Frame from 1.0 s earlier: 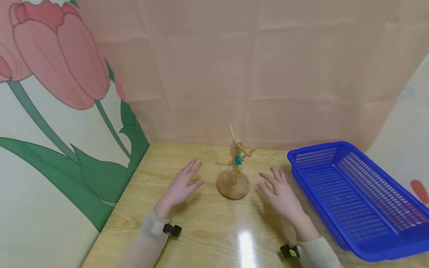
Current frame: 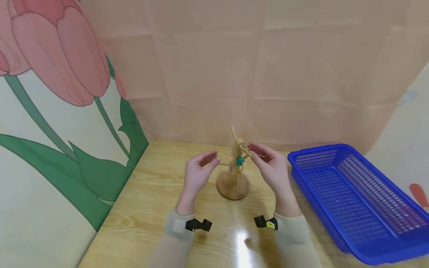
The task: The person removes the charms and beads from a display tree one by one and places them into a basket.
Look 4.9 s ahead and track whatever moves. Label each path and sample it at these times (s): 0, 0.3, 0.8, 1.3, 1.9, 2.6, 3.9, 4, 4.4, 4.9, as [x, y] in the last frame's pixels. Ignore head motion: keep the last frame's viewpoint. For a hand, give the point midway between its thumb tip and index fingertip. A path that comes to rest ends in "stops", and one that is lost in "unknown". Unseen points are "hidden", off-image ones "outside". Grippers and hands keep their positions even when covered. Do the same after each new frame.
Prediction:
green charm keychain: [240, 161] [240, 161] [240, 161] [240, 161] [240, 161] [241, 160] [247, 169] [247, 170] [246, 172] [251, 169]
right hand: [258, 148] [254, 147] [251, 148] [251, 148] [251, 148] [254, 148] [258, 155] [260, 156] [259, 159] [265, 157]

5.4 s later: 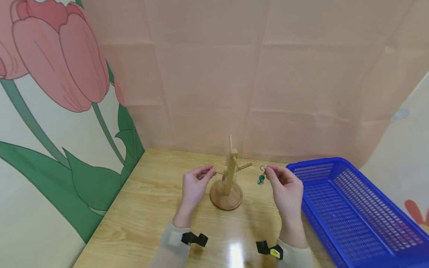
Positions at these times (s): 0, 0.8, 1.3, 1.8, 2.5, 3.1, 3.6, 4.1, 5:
green charm keychain: [261, 178] [279, 180] [286, 185] [296, 191] [317, 175] [323, 184] [324, 191] [331, 194] [331, 194]
right hand: [276, 167] [292, 170] [297, 175] [310, 178] [334, 165] [335, 174] [343, 185] [351, 191] [322, 147]

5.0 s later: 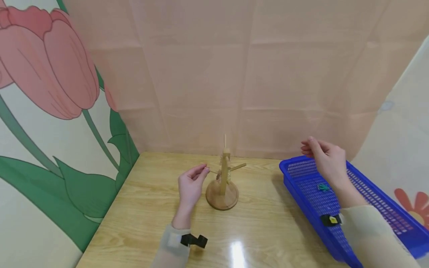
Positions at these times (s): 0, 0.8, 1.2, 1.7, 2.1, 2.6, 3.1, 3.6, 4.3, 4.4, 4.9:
pale bead bracelet with yellow pendant: [229, 176] [229, 176] [229, 176] [229, 177] [229, 177] [236, 176] [242, 173] [238, 175] [235, 176] [236, 176] [243, 172]
right hand: [313, 142] [258, 165] [242, 176] [237, 176] [237, 176] [245, 173] [253, 171] [247, 172] [244, 174] [245, 172] [253, 168]

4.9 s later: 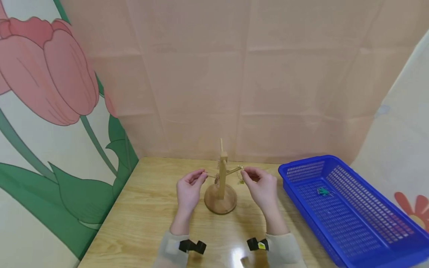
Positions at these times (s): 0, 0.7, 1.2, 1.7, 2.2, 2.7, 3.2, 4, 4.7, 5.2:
pale bead bracelet with yellow pendant: [241, 176] [244, 173] [252, 167] [260, 166] [271, 166] [281, 168] [294, 162] [317, 165] [315, 176] [311, 182]
right hand: [250, 171] [255, 170] [264, 164] [271, 161] [282, 161] [290, 163] [306, 157] [330, 159] [326, 171] [322, 176]

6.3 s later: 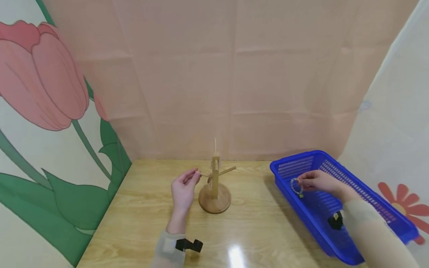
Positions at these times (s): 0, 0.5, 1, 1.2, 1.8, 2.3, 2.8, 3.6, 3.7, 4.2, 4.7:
right hand: [307, 182] [307, 185] [307, 183] [308, 183] [310, 183] [313, 183] [314, 180] [324, 167] [324, 165] [313, 159] [297, 159]

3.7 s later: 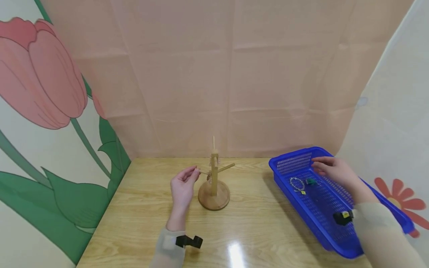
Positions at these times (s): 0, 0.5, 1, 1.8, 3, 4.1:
right hand: [322, 161] [312, 155] [295, 156] [269, 163] [252, 172] [242, 158]

